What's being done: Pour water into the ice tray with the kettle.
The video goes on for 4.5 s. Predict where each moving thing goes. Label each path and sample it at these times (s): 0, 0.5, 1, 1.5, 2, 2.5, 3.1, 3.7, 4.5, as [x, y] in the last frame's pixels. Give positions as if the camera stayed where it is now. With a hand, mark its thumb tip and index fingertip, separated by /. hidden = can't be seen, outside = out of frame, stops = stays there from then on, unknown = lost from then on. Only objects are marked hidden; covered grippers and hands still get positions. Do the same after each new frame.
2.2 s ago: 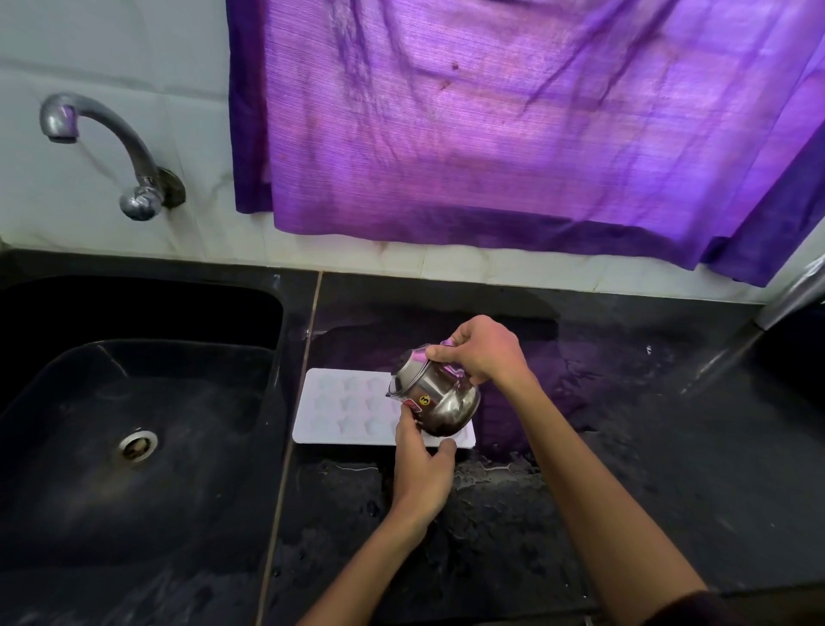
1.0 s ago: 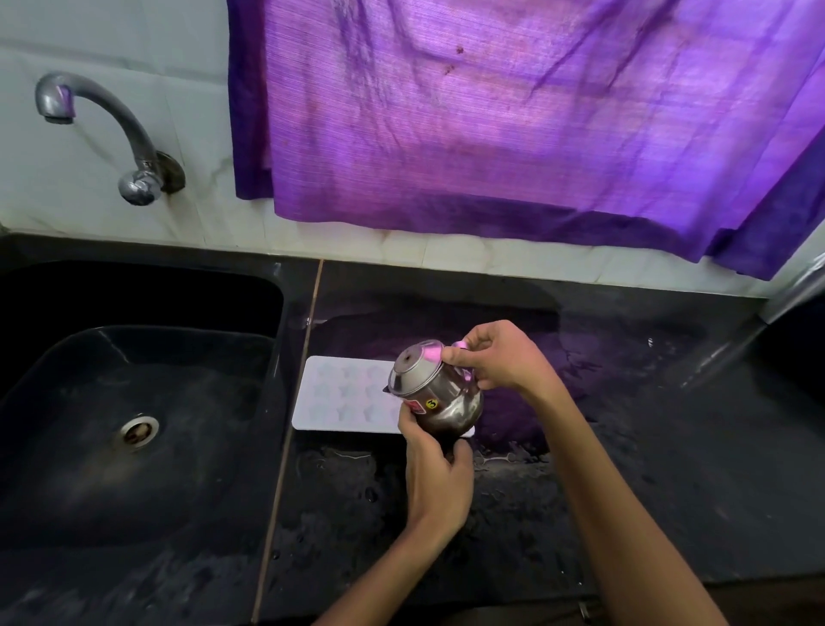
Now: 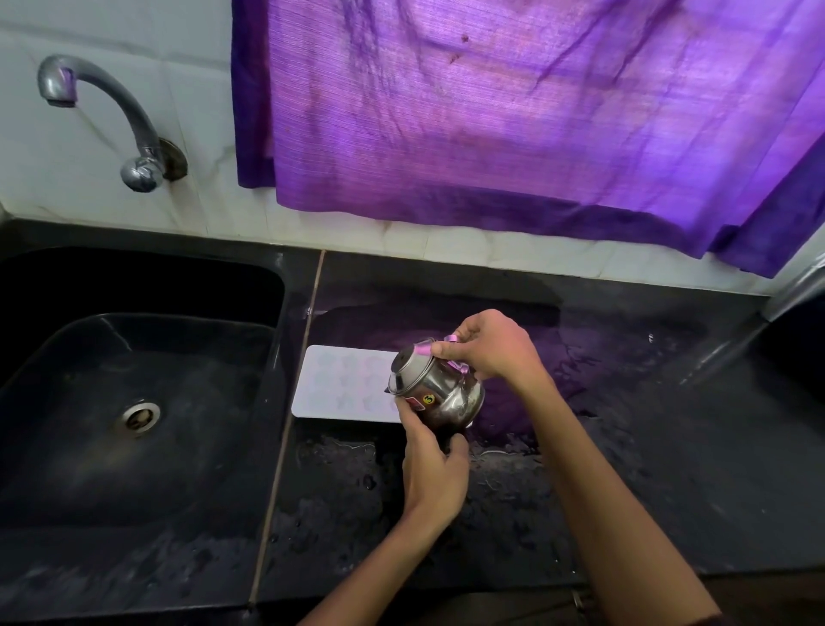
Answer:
small steel kettle: [437, 387] [421, 351] [408, 348] [408, 344] [410, 342] [410, 362] [403, 367] [401, 365] [400, 392]
left hand: [457, 434]/[403, 378] [436, 403]/[391, 339] [418, 395]/[381, 345] [418, 392]/[386, 343] [415, 389]/[386, 339] [426, 408]/[385, 353] [414, 415]/[383, 363] [407, 412]/[373, 358] [422, 438]/[374, 391]
right hand: [424, 344]/[452, 353] [436, 313]/[452, 324] [399, 306]/[421, 317] [394, 304]/[420, 314] [398, 302]/[422, 313] [408, 321]/[426, 325] [395, 323]/[412, 323] [392, 321]/[414, 323] [393, 352]/[410, 348]

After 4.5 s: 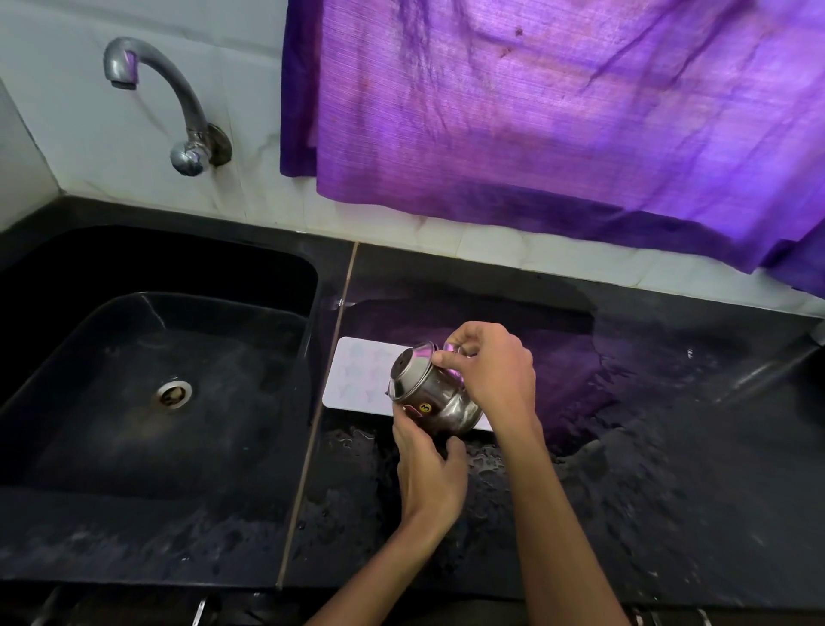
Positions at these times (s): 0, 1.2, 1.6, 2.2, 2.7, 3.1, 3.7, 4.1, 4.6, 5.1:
small steel kettle: [434, 391] [435, 367] [421, 337] [410, 333] [410, 331] [414, 337] [406, 350] [406, 350] [407, 354] [402, 374]
left hand: [453, 439]/[407, 387] [452, 417]/[402, 357] [436, 382]/[396, 327] [428, 375]/[391, 329] [425, 374]/[388, 327] [433, 382]/[387, 332] [429, 392]/[382, 343] [428, 391]/[382, 344] [430, 396]/[373, 343] [432, 422]/[373, 371]
right hand: [430, 350]/[447, 348] [449, 329]/[461, 331] [428, 296]/[439, 297] [408, 292]/[420, 291] [410, 291]/[422, 288] [421, 301]/[432, 301] [401, 307]/[414, 303] [399, 307]/[414, 302] [415, 316]/[426, 315] [398, 335]/[410, 329]

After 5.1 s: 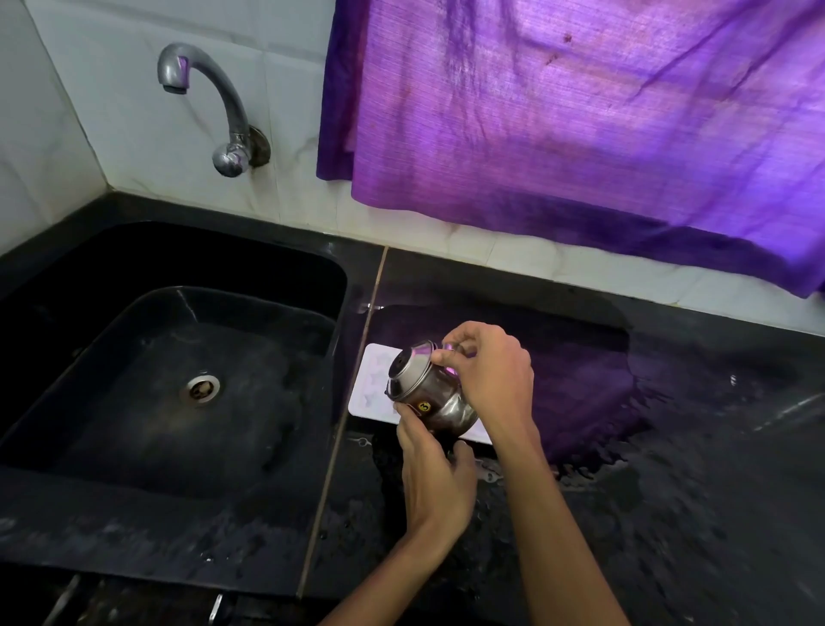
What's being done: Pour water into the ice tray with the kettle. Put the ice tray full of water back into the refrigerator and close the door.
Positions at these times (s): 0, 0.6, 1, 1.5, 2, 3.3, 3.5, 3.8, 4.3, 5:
small steel kettle: [432, 390] [431, 395] [429, 392] [435, 383] [435, 354] [411, 271] [409, 275] stops
left hand: [461, 441]/[402, 384] [462, 445]/[406, 389] [462, 442]/[407, 384] [461, 432]/[407, 371] [430, 378]/[413, 339] [396, 276]/[393, 267] [394, 280]/[392, 272] [398, 279]/[394, 273] [351, 358]/[349, 352] [360, 384]/[367, 377]
right hand: [430, 350]/[443, 344] [430, 351]/[440, 345] [429, 349]/[439, 341] [443, 340]/[452, 336] [464, 327]/[469, 330] [435, 270]/[435, 268] [433, 275]/[434, 272] [436, 277]/[436, 274] [514, 381]/[522, 373] [525, 421]/[521, 410]

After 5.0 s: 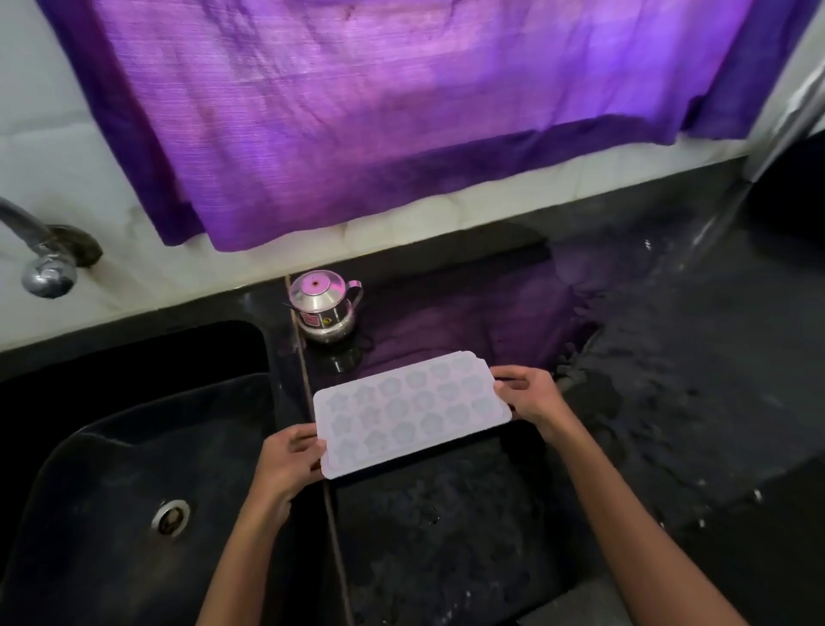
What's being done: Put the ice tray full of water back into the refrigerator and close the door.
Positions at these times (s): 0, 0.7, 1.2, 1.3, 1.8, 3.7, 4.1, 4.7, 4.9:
white ice tray: [411, 413] [600, 594] outside outside hidden hidden hidden hidden hidden
left hand: [324, 441]/[328, 430] [481, 511]/[495, 499] outside outside unknown
right hand: [496, 386]/[488, 376] outside unknown

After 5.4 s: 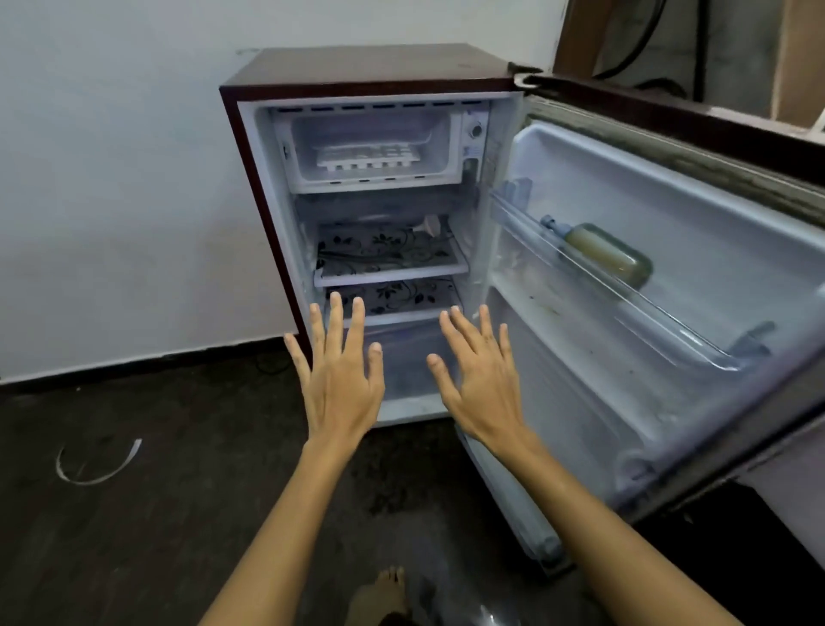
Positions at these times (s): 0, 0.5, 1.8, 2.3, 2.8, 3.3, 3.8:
maroon refrigerator door: [619, 323] [619, 323] [493, 321] [447, 325] [417, 299] [431, 277] [427, 268]
left hand: [375, 346]/[353, 302] [467, 459]/[439, 396] [747, 468]/[701, 409] [684, 499]/[631, 444] [471, 472]/[421, 434] [333, 356]/[285, 317] [268, 259]/[232, 231]
right hand: [436, 357]/[448, 314] [580, 478]/[592, 416] [814, 354]/[806, 326] [738, 403]/[733, 362] [535, 421]/[538, 380] [353, 367]/[371, 341] [279, 284]/[295, 272]

